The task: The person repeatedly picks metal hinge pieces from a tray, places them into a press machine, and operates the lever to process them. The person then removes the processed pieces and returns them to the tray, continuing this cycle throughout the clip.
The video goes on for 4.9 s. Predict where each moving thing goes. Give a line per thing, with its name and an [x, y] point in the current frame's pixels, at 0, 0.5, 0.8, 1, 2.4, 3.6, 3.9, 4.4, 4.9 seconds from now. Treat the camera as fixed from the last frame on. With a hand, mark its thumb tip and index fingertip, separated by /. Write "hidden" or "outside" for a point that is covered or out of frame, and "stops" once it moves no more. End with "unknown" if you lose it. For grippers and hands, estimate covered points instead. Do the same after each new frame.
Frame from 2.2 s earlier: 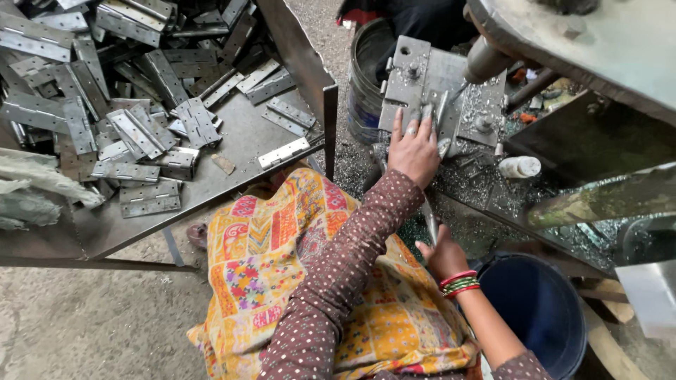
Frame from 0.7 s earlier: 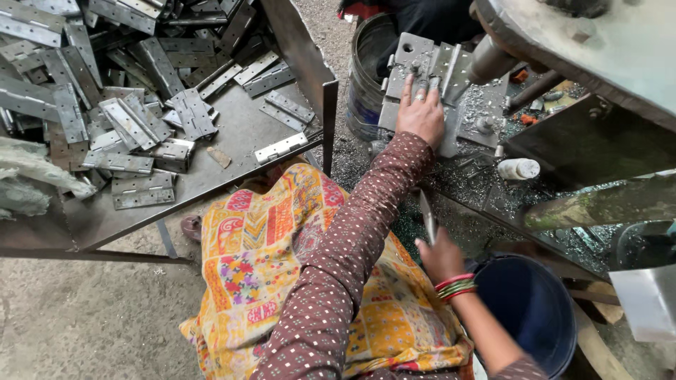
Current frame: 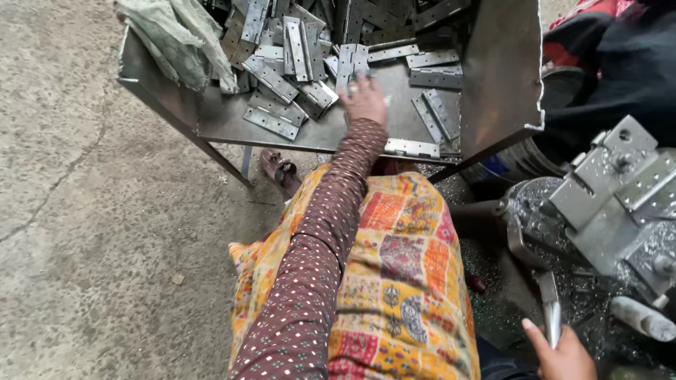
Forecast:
metal press lever: [551, 315] [560, 319] [557, 312] [543, 306] [542, 313] [539, 310] [513, 309] [563, 338] [557, 328]
steel hinge: [352, 65] [359, 67] [401, 113] [421, 121] [624, 232] [657, 195] [664, 192] [628, 270] [606, 217]
left hand: [372, 97]/[366, 75] [362, 88]/[361, 82] [389, 126]/[386, 125] [405, 133]/[399, 124] [594, 247]/[600, 228] [620, 223]/[616, 215] [619, 218]/[614, 212] [578, 286]/[587, 272] [665, 268]/[663, 257]
right hand: [527, 322]/[544, 335] [530, 328]/[540, 338] [529, 319]/[543, 331] [520, 316]/[535, 328] [521, 321]/[534, 334] [511, 324]/[535, 337] [485, 320]/[505, 331] [582, 333]/[602, 333] [581, 332]/[593, 331]

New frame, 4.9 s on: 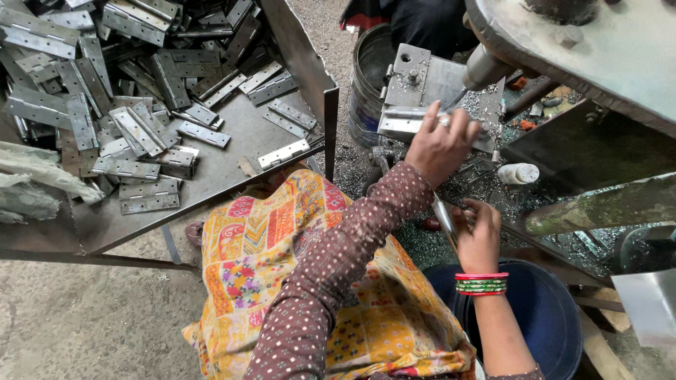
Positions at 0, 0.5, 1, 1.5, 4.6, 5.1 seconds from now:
metal press lever: [444, 218] [447, 220] [429, 224] [425, 228] hidden hidden
steel hinge: [412, 120] [436, 137] [441, 122] [437, 112] hidden hidden
left hand: [466, 132]/[460, 126] [431, 164]/[421, 138] [428, 149]/[426, 134] [431, 132]/[429, 119] [215, 130]/[187, 122] [161, 145]/[133, 131]
right hand: [456, 211]/[467, 204] [453, 212]/[464, 206] [412, 247]/[433, 240] [415, 243]/[432, 240] unknown

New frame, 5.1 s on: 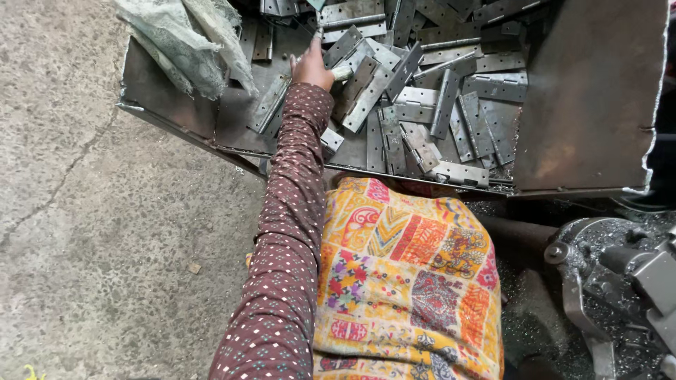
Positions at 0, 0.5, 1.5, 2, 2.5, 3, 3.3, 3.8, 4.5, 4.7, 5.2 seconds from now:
metal press lever: hidden [595, 373] [576, 378] [537, 357] [530, 359] [533, 357] [572, 364] [563, 366] outside outside outside
steel hinge: hidden [353, 74] outside outside outside outside outside outside outside outside outside
left hand: [330, 69]/[317, 35] [350, 88]/[342, 74] [646, 355]/[665, 328] [660, 338]/[668, 312] [659, 315]/[665, 295] [669, 310]/[669, 291] outside outside outside outside [666, 332]/outside

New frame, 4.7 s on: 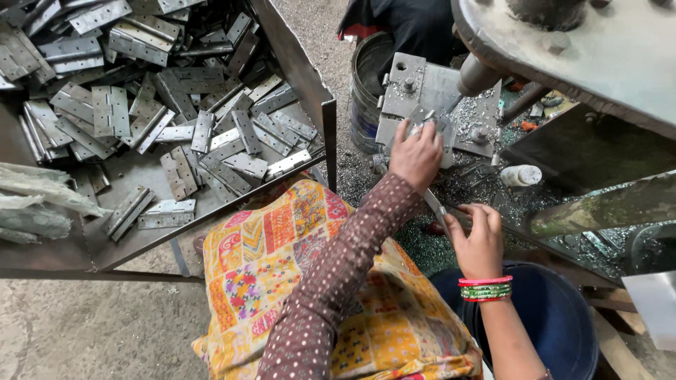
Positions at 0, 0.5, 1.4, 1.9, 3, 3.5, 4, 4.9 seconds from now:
metal press lever: [440, 215] [441, 217] [431, 227] [429, 226] [449, 212] [460, 210] [441, 217] [446, 222]
steel hinge: [431, 129] [435, 127] [431, 111] [436, 98] [442, 85] stops
steel hinge: hidden hidden hidden hidden [189, 125] [207, 128] [273, 105] [441, 152]
left hand: [438, 138]/[430, 130] [426, 147]/[424, 130] [417, 143]/[416, 136] [423, 140]/[423, 136] [208, 143]/[199, 135] [209, 142]/[206, 141] [260, 127]/[252, 113] [426, 177]/[418, 164]
right hand: [448, 216]/[464, 205] [435, 229]/[451, 214] [423, 242]/[439, 240] [418, 247]/[434, 245] [438, 231]/[456, 233] [448, 229]/[463, 230] [430, 233]/[447, 235] [432, 239]/[457, 238]

